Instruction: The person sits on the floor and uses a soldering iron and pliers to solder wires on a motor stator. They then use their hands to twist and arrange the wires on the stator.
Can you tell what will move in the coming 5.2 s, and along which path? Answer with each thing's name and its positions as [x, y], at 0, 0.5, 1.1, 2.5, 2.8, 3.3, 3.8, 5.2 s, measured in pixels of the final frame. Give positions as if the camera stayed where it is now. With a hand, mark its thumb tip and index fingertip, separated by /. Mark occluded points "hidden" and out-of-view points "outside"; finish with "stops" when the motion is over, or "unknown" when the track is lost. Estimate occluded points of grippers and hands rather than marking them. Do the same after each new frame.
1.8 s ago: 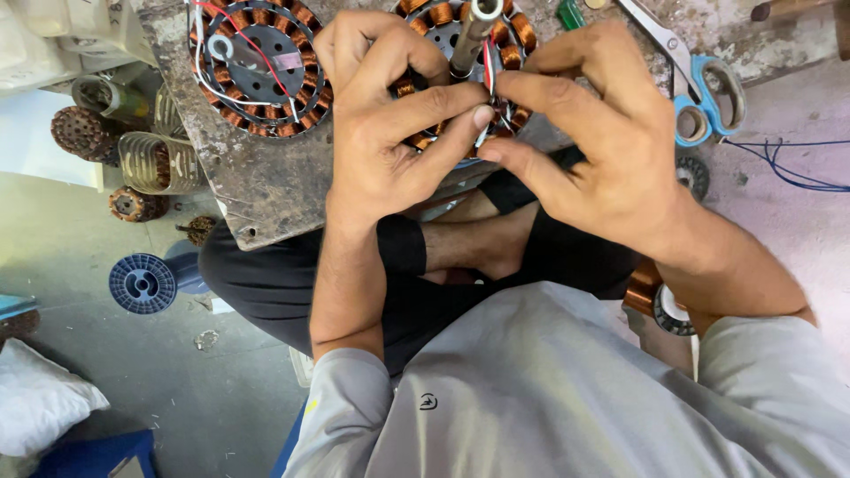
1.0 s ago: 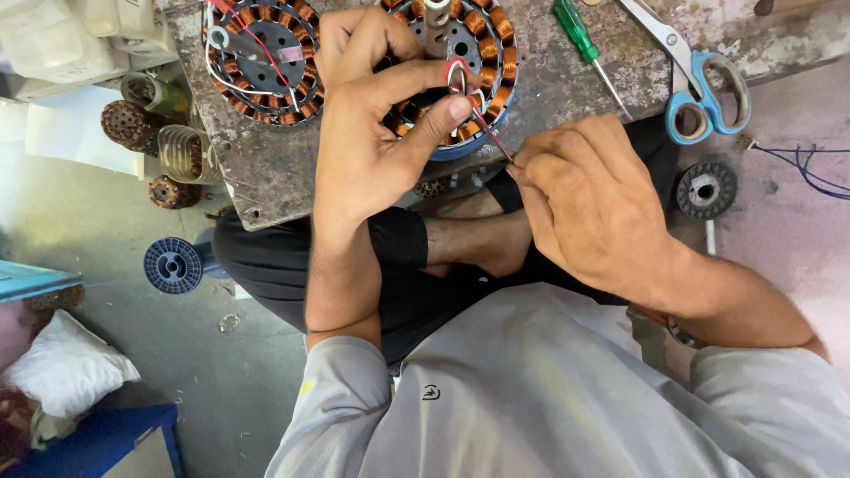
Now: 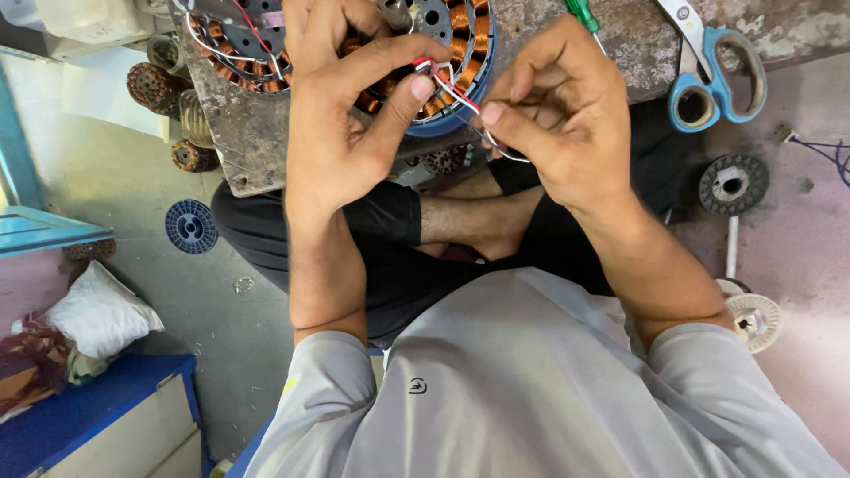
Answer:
red, white and black wire bundle: [475, 110] [470, 119] [452, 132] [461, 122] [465, 133] [461, 139] [452, 142] [480, 108]
left hand: [437, 82]/[436, 50] [427, 78]/[422, 45] [423, 80]/[418, 46] [419, 74]/[409, 53] [415, 76]/[406, 57] [420, 76]/[407, 61] [421, 80]/[407, 56] [421, 97]/[419, 44]
right hand: [481, 108]/[524, 95] [489, 120]/[537, 90] [469, 127]/[498, 93] [444, 123]/[461, 108] [463, 147]/[480, 137] [458, 159]/[465, 151] [449, 165]/[458, 156] [506, 71]/[492, 64]

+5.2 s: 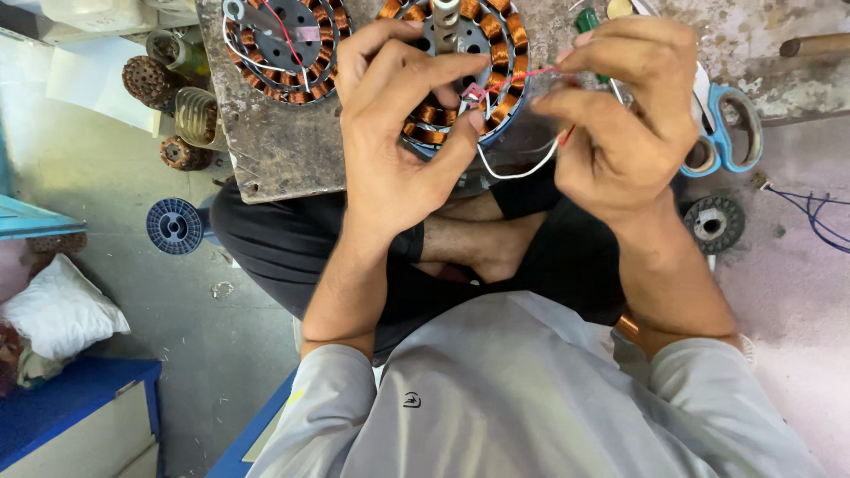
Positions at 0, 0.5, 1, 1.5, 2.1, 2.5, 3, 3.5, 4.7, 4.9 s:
red, white and black wire bundle: [529, 133] [517, 148] [520, 166] [489, 5] [458, 17] [467, 30] [585, 187] [566, 161] [480, 48] [499, 48]
left hand: [470, 117]/[481, 67] [476, 106]/[487, 79] [471, 97]/[478, 75] [469, 78]/outside [472, 82]/[456, 26] [463, 83]/[431, 14] [483, 99]/[495, 64] [466, 88]/[485, 57] [460, 70]/[424, 33] [461, 71]/[433, 62]
right hand: [555, 100]/[545, 92] [504, 177]/[520, 155] [518, 212]/[531, 202] [512, 3]/[515, 1] [453, 143]/[486, 87] [474, 121]/[504, 78] [517, 106]/[532, 103] [493, 91]/[501, 77] [457, 128]/[476, 77] [472, 93]/[513, 53]

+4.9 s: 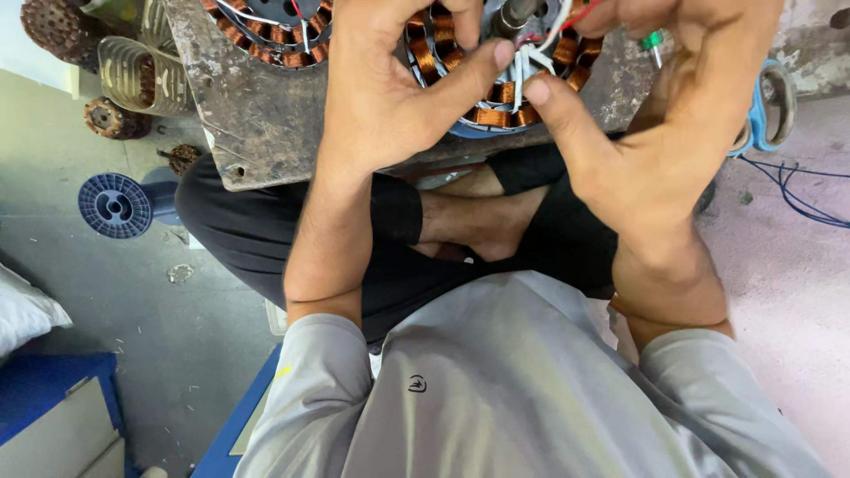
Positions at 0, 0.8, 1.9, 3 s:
red, white and black wire bundle: [560, 19] [660, 142] [591, 172] [463, 18]
left hand: [497, 42]/[469, 30] [544, 54]/[553, 30] [493, 74]/[553, 37] [491, 48]/outside
right hand: [523, 75]/[587, 28] [593, 53]/[591, 43] [571, 63]/[575, 61] [493, 125]/[519, 60]

